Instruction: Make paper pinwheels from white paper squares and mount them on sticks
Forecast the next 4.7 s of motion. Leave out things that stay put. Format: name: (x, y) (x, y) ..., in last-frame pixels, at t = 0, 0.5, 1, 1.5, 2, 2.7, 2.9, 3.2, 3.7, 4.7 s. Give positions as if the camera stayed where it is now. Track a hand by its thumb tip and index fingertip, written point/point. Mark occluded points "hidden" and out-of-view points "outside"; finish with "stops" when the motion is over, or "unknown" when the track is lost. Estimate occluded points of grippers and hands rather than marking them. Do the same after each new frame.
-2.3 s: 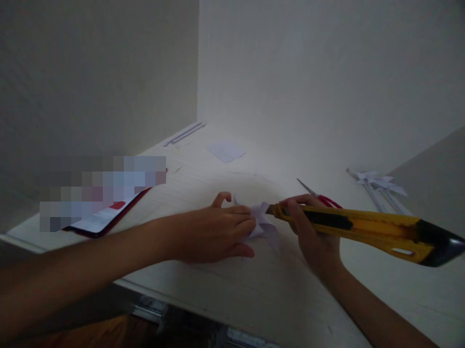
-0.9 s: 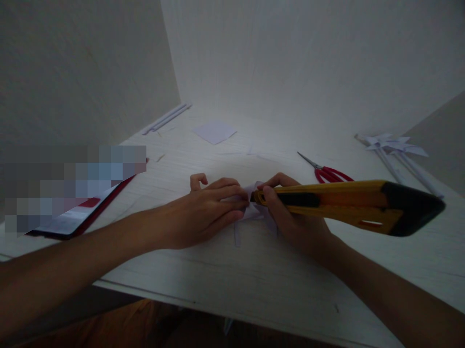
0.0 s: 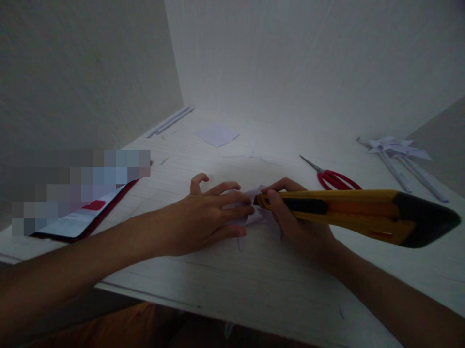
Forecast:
yellow utility knife: (356, 213) (352, 213) (352, 229) (350, 236) (345, 251) (331, 272) (326, 276) (345, 229) (329, 164) (310, 187)
folded white paper pinwheel: (255, 208) (254, 208) (254, 207) (254, 207) (253, 207) (252, 207) (251, 207) (252, 204) (253, 208) (258, 223)
left hand: (239, 225)/(255, 214) (242, 229)/(256, 215) (242, 224)/(258, 213) (242, 224)/(257, 212) (245, 227)/(257, 214) (247, 229)/(254, 217) (245, 230)/(255, 216) (245, 233)/(255, 216) (242, 227)/(253, 217) (239, 237)/(255, 234)
right hand: (269, 191)/(269, 201) (266, 191)/(265, 202) (262, 199)/(262, 203) (265, 200)/(264, 205) (263, 207)/(265, 208) (260, 218)/(260, 217) (260, 223)/(262, 225) (274, 193)/(277, 190) (291, 163)/(290, 167) (274, 184)/(281, 208)

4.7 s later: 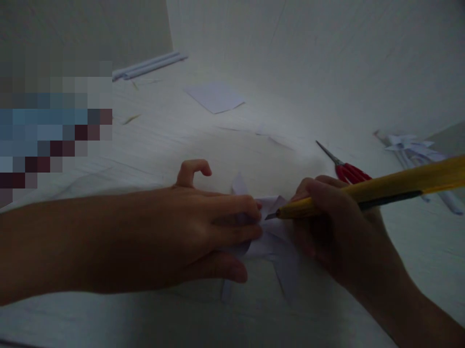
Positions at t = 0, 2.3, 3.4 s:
yellow utility knife: (378, 191) (367, 205) (365, 211)
left hand: (236, 252)/(259, 244) (246, 265)/(253, 246) (243, 252)/(267, 238)
right hand: (303, 177)/(305, 215) (300, 189)/(307, 214) (289, 194)/(302, 218)

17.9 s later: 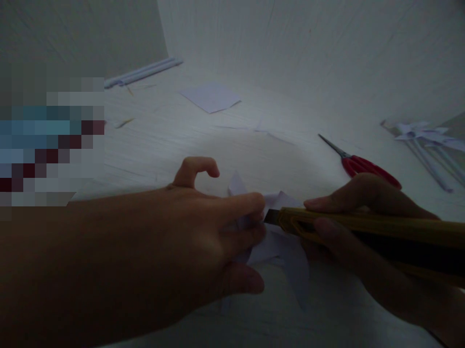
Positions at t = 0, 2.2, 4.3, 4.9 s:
yellow utility knife: (381, 239) (381, 214) (382, 216) (382, 211)
right hand: (306, 226)/(319, 223) (309, 203)/(318, 210) (308, 209)/(316, 211) (307, 205)/(317, 212)

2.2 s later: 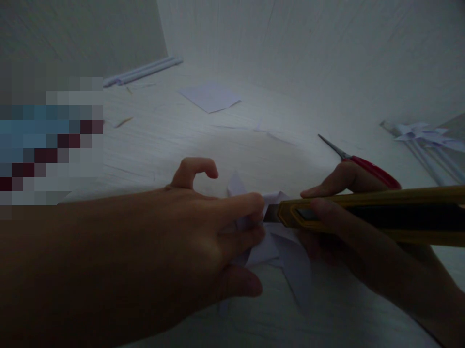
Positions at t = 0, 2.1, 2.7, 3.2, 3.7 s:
yellow utility knife: (381, 215) (382, 217) (382, 212) (396, 202) hidden
right hand: (309, 204)/(318, 211) (308, 210)/(316, 211) (307, 206)/(316, 213) (312, 199)/(317, 210) (347, 173)/(356, 183)

